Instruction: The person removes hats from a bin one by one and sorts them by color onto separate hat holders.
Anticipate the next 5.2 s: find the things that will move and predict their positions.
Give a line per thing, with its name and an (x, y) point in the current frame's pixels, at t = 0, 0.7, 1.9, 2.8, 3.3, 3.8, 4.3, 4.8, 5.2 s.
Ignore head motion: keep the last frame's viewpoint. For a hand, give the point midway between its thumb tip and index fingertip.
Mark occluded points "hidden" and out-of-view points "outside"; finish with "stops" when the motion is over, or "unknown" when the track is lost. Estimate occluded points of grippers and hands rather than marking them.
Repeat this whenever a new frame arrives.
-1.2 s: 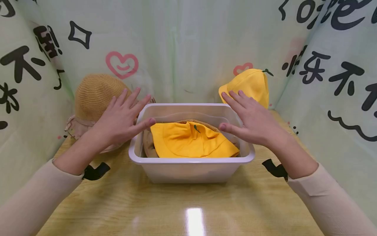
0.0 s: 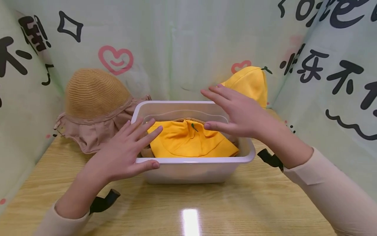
yellow bucket hat with green sprout: (190, 140) (190, 140) (190, 140) (190, 140) (189, 140) (189, 141) (189, 140) (191, 135) (193, 130)
right hand: (208, 110) (196, 106) (194, 128) (193, 129) (191, 129) (191, 131) (192, 124) (199, 113) (200, 107)

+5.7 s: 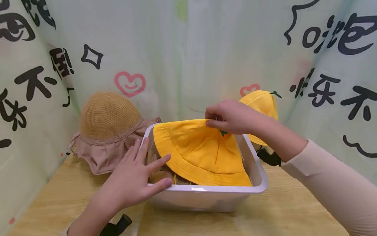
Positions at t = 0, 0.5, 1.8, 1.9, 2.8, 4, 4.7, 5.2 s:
yellow bucket hat with green sprout: (203, 150) (205, 148) (210, 136) (211, 135) (219, 122) (259, 95) (262, 94) (268, 88)
right hand: (213, 126) (216, 122) (224, 107) (225, 105) (239, 92) (279, 60) (285, 56) (296, 49)

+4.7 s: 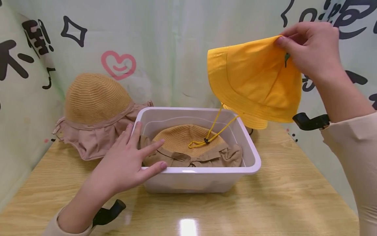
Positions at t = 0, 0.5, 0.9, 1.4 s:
yellow bucket hat with green sprout: (258, 79) (265, 72) (271, 66) (276, 49)
right hand: (284, 39) (295, 32) (301, 20) (308, 2)

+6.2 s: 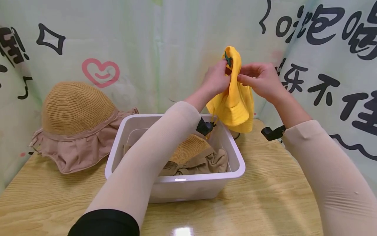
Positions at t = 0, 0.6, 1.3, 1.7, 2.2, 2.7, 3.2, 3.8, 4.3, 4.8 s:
yellow bucket hat with green sprout: (234, 90) (237, 82) (251, 75) (246, 84) (241, 91) (236, 96) (236, 105) stops
left hand: (236, 73) (236, 66) (233, 58) (229, 66) (226, 73) (225, 79) (241, 84) (238, 90) (237, 94) (238, 95)
right hand: (241, 76) (251, 68) (275, 53) (271, 62) (266, 72) (263, 80) (242, 80) (241, 75) stops

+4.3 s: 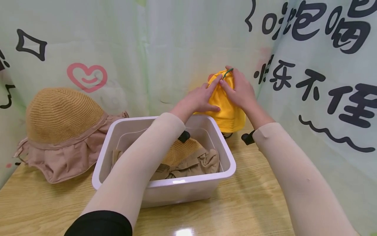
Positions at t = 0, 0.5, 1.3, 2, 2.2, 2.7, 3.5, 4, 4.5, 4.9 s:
left hand: (226, 93) (227, 94) (225, 97) (225, 96) (225, 96) (226, 97) (223, 86) (212, 110) (184, 137) (176, 153)
right hand: (227, 75) (227, 74) (231, 90) (235, 75) (236, 73) (226, 92) (222, 100) (216, 139) (209, 150) unknown

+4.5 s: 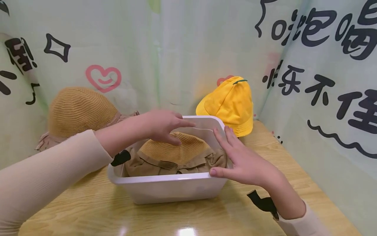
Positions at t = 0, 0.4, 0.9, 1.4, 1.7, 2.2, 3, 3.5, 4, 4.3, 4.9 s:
straw hat with tan fabric brim: (176, 155) (176, 155) (176, 155) (176, 155) (176, 155) (176, 155) (184, 155) (183, 154) (183, 151) (183, 147) (179, 142)
left hand: (193, 135) (185, 151) (180, 166) (175, 167) (175, 167) (189, 167) (189, 165) (187, 158) (189, 149) (190, 140) (185, 124)

